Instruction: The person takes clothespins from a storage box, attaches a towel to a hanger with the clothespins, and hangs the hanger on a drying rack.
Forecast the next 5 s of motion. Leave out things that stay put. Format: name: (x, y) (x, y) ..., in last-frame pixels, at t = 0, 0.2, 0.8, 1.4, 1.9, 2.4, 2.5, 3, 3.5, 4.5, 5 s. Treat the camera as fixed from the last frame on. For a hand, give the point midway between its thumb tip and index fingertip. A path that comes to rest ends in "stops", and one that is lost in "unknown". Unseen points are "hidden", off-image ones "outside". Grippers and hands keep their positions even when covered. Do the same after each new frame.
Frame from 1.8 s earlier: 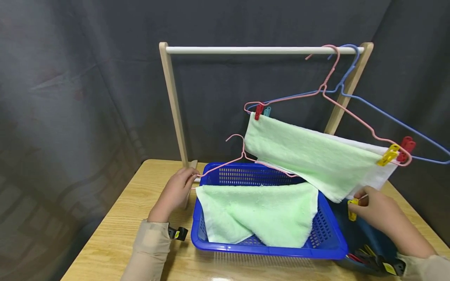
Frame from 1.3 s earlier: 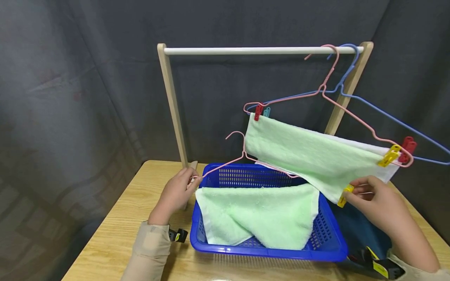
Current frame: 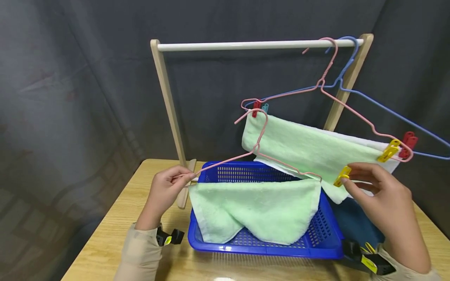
yellow clothespin: (342, 176) (340, 174) (340, 170) (338, 175) (334, 179) (330, 181) (330, 181) (327, 183) (324, 182) (325, 180) (331, 186)
left hand: (195, 178) (192, 177) (185, 176) stops
right hand: (352, 174) (352, 174) (357, 169) (351, 178) (348, 183) (343, 184) (343, 185) (340, 186) (335, 185) (334, 181) (351, 191)

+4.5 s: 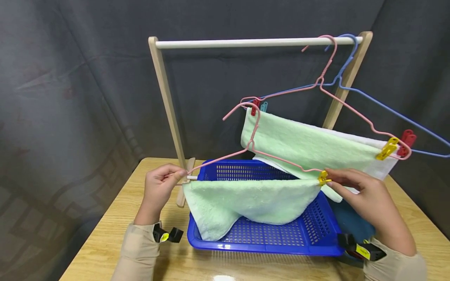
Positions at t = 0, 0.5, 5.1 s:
right hand: (333, 179) (349, 189) unknown

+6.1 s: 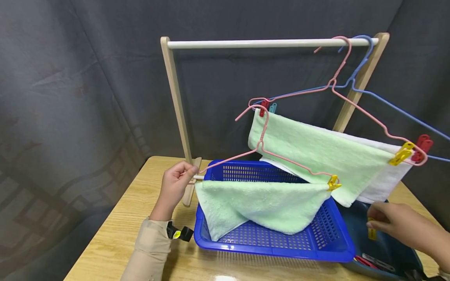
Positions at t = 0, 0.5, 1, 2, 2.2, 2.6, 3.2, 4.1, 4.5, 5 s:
light green towel: (260, 205) (261, 205) (261, 206) (261, 204) (261, 204) (261, 203) (260, 203) (256, 206) (252, 208) (275, 197)
yellow clothespin: (372, 229) (347, 209) (327, 197) (282, 184) (274, 183) (260, 179) (255, 175) (232, 175) (222, 177) (214, 180)
right hand: (374, 225) (353, 210) (336, 198) (291, 183) (282, 180) (267, 178) (262, 175) (239, 177) (229, 178) (219, 179)

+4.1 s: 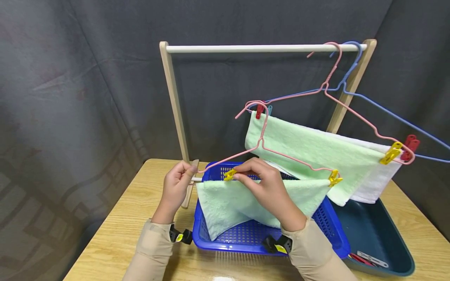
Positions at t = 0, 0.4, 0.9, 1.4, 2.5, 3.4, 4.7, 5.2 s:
light green towel: (253, 205) (250, 208) (271, 196) (270, 198) (266, 199) (264, 198) (265, 198) (274, 198)
yellow clothespin: (230, 175) (220, 178) (212, 181) (205, 182) (200, 185) (201, 185) (201, 181) (200, 181)
right hand: (236, 177) (226, 178) (218, 179) (208, 181) (203, 181) (202, 181) (204, 182) (217, 175)

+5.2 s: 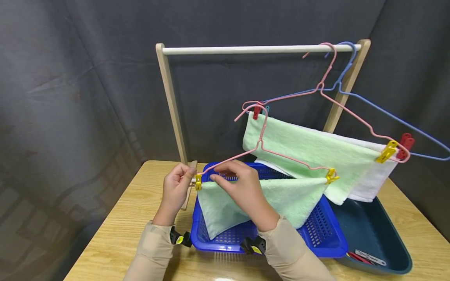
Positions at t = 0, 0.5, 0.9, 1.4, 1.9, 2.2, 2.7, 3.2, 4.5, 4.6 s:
pink wire hanger: (259, 148) (258, 147) (257, 147) (258, 148) (257, 148) (256, 146) (264, 139) (278, 126) (296, 87) hidden
light green towel: (271, 198) (253, 204) (256, 202) (257, 202) (257, 203) (259, 203) (266, 200) (278, 192) (291, 158) hidden
yellow clothespin: (331, 176) (331, 176) (329, 176) (331, 178) (333, 179) (338, 179) (351, 179) (368, 174) (383, 157) hidden
yellow clothespin: (198, 182) (198, 182) (196, 181) (196, 181) (195, 182) (194, 182) (199, 173) (210, 159) (227, 114) hidden
left hand: (195, 174) (194, 174) (193, 174) (192, 174) (191, 173) (191, 173) (190, 165) (192, 162) (207, 180) unknown
right hand: (214, 175) (239, 164) (258, 155) (272, 152) (274, 154) (274, 153) (282, 147) (298, 134) (315, 94) unknown

